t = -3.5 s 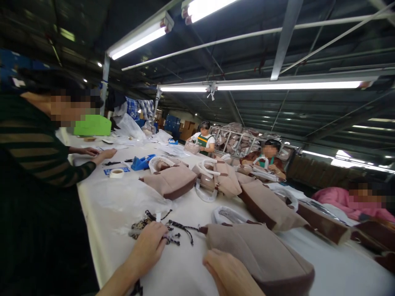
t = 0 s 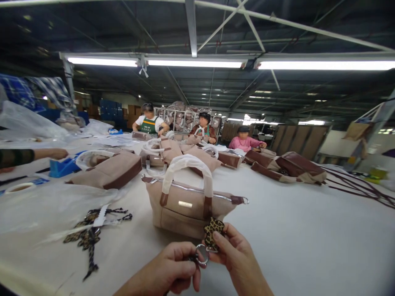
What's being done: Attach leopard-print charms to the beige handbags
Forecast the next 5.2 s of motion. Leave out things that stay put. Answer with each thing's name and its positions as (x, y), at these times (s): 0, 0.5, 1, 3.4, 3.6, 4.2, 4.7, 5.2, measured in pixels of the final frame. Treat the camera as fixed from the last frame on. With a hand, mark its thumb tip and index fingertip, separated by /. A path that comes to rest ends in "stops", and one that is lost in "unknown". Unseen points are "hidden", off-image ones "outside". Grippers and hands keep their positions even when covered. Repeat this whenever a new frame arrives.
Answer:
leopard-print charm with cord: (211, 237) (220, 236) (219, 237) (202, 237) (204, 238) (209, 237) (210, 217) (200, 214)
left hand: (198, 273)/(203, 265) (206, 274)/(208, 267) (204, 276)/(207, 267) (201, 238)/(196, 251) (202, 247)/(197, 252) (205, 231)/(198, 247) (208, 199)/(205, 201) (211, 190)/(202, 198)
right hand: (214, 232)/(211, 232) (219, 236)/(220, 222) (219, 238)/(221, 217) unknown

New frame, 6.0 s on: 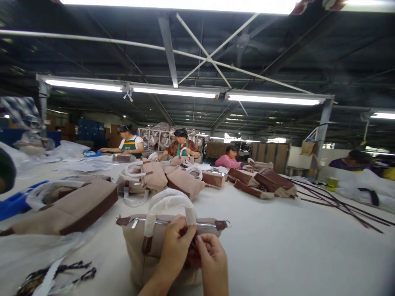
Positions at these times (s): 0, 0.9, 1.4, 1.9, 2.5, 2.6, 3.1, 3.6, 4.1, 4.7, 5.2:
beige handbag with brown trim: (170, 248) (158, 236) (158, 236) (158, 236) (158, 236) (160, 236) (173, 235) (167, 239) (163, 235) (168, 222) (165, 218)
leopard-print charm with cord: (193, 253) (173, 238) stops
bundle of clear plastic tag fasteners: (47, 281) (47, 281) (50, 294) (66, 292) (70, 282) (71, 280) (75, 272) stops
left hand: (194, 225)/(187, 238) (179, 243)/(187, 233) outside (71, 286)/(70, 295) (84, 286)/outside (78, 285)/outside (127, 268)/(134, 228) (142, 215)/(140, 220) (129, 207)/(131, 201) (160, 205)/(169, 198) (165, 217)/(168, 220)

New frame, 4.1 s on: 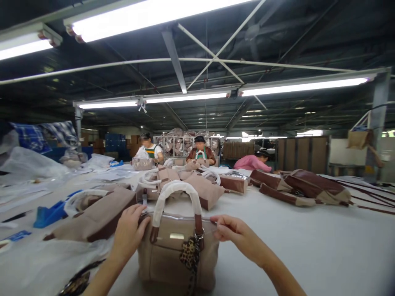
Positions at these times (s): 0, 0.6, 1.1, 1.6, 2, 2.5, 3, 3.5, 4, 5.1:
beige handbag with brown trim: (178, 251) (183, 235) (179, 231) (174, 234) (178, 234) (178, 238) (179, 236) (178, 236) (178, 235) (176, 238)
leopard-print charm with cord: (191, 253) (191, 253) (191, 253) (191, 253) (192, 251) (195, 247) (193, 246) (193, 246) (196, 250) (195, 248)
left hand: (145, 216)/(147, 210) (175, 214)/(184, 207) (181, 228)/(185, 231) (187, 232)/(189, 246) (186, 234)/(191, 236) (198, 245)/(196, 236) (189, 242)/(189, 241) (189, 243)/(188, 241) (189, 240)/(191, 242) (187, 231)/(189, 243)
right hand: (217, 225)/(218, 234) (220, 219)/(216, 229) (217, 217)/(210, 224) (212, 237)/(201, 227) (205, 235)/(203, 244) (215, 231)/(214, 240) (215, 235)/(218, 247) (216, 236)/(219, 247) (212, 235)/(213, 247) (207, 237)/(206, 247)

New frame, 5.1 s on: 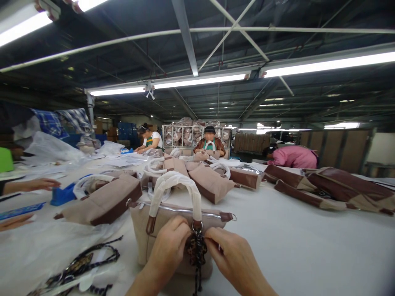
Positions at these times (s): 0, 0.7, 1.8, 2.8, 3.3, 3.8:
left hand: (187, 229)/(189, 242) (189, 222)/(186, 232) (190, 229)/(188, 239) (193, 232)/(189, 238) (192, 229)/(182, 218) (189, 226)/(183, 221)
right hand: (211, 238)/(209, 249) (212, 225)/(217, 237) (202, 226)/(207, 241) (196, 221)/(206, 233) (196, 223)/(203, 236) (193, 225)/(198, 240)

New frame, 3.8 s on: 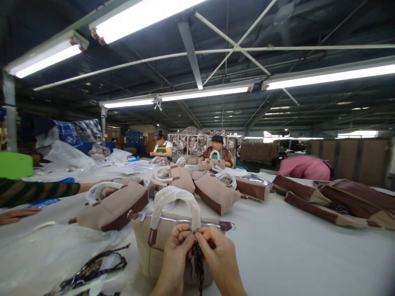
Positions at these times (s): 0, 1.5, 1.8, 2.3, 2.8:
left hand: (196, 233)/(190, 230) (195, 234)/(187, 244) (196, 232)/(189, 244) (196, 239)/(196, 243) (189, 229)/(191, 241)
right hand: (200, 234)/(204, 249) (196, 240)/(204, 255) (196, 237)/(203, 251) (199, 236)/(202, 253) (204, 226)/(204, 239)

